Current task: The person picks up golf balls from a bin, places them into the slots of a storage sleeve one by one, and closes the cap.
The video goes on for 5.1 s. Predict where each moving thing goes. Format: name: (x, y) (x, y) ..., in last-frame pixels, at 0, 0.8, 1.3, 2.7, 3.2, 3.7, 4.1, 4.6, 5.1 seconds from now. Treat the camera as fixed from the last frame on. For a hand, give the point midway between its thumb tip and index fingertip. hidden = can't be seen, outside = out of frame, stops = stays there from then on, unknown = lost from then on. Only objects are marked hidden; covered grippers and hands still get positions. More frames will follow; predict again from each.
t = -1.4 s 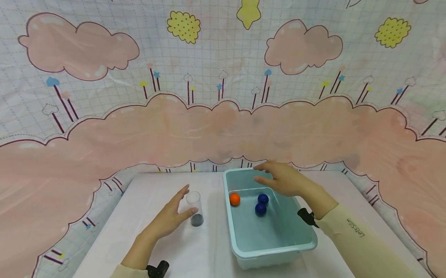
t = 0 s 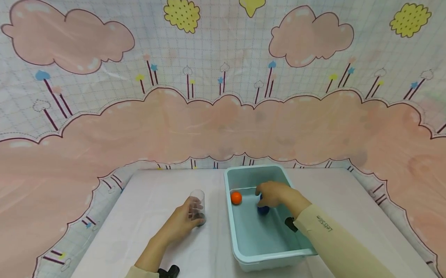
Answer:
clear plastic tube sleeve: (198, 207) (203, 200) (209, 199) (215, 198) stops
blue golf ball: (263, 209) (263, 209) (263, 209) (260, 211) (255, 207) (246, 192) (242, 181) (236, 178) (234, 180)
left hand: (198, 211) (204, 206) (209, 206) (213, 197) stops
right hand: (253, 201) (254, 204) (253, 206) (253, 211) (247, 208) (240, 192) (236, 181) (231, 177) (229, 179)

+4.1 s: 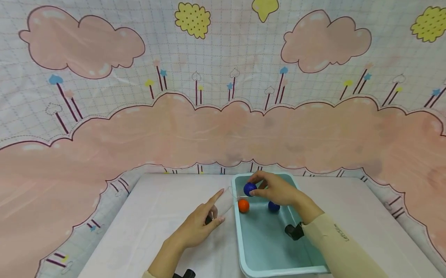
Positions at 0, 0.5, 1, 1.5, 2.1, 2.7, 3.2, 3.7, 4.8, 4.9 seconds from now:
blue golf ball: (250, 189) (245, 186) (242, 188) (240, 191) (237, 193) (231, 199) (212, 214) (212, 214) (215, 219) (215, 219)
right hand: (244, 189) (239, 185) (237, 187) (235, 191) (233, 192) (233, 192) (237, 186) (245, 183) (255, 202) (256, 203)

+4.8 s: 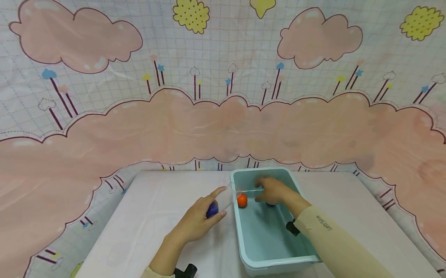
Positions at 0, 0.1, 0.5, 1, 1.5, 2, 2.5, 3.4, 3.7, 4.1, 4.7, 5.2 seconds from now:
blue golf ball: (272, 204) hidden hidden hidden hidden (264, 203) (263, 200) (256, 187) (254, 184) (250, 181) (245, 179) (243, 183)
right hand: (251, 194) (252, 196) (255, 199) (261, 200) (263, 203) (261, 207) (257, 201) (248, 188) (245, 184) (242, 181) (238, 181) (235, 184)

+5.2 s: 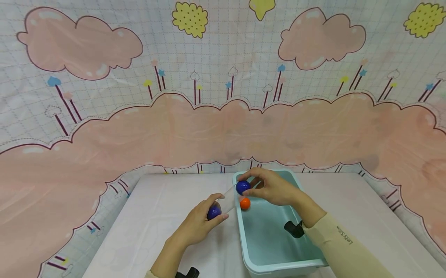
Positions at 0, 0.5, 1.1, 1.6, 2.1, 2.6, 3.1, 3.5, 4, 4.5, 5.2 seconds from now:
blue golf ball: (243, 188) (242, 188) (242, 190) (242, 190) (241, 191) (223, 205) stops
right hand: (237, 188) (236, 189) (235, 190) (235, 190) (234, 191) (235, 191) (236, 191) (237, 190) (239, 192) (239, 196) (239, 205)

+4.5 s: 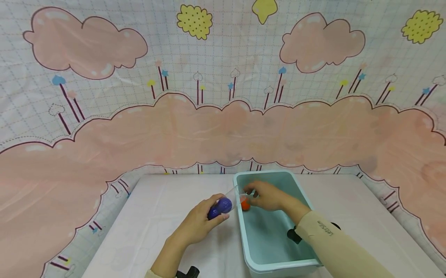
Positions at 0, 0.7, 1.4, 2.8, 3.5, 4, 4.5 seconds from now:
orange golf ball: (245, 204) (245, 204) (246, 205) (251, 213) (250, 207) (250, 195) (248, 184)
right hand: (240, 196) (239, 205) (239, 209) (246, 214) (244, 208) (242, 196) (242, 184)

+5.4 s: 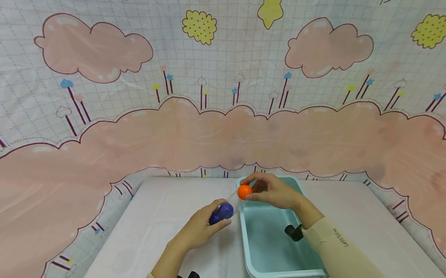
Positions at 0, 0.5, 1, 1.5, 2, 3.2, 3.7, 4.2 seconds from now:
blue golf ball: (216, 217) (215, 218) (215, 219) (215, 219) (216, 218) (219, 224) stops
orange golf ball: (245, 192) (242, 196) (242, 199) (235, 203) (236, 202) (225, 202) (225, 201) (229, 205)
right hand: (239, 192) (236, 197) (235, 200) (235, 200) (236, 194) (266, 179) (293, 183) (311, 196)

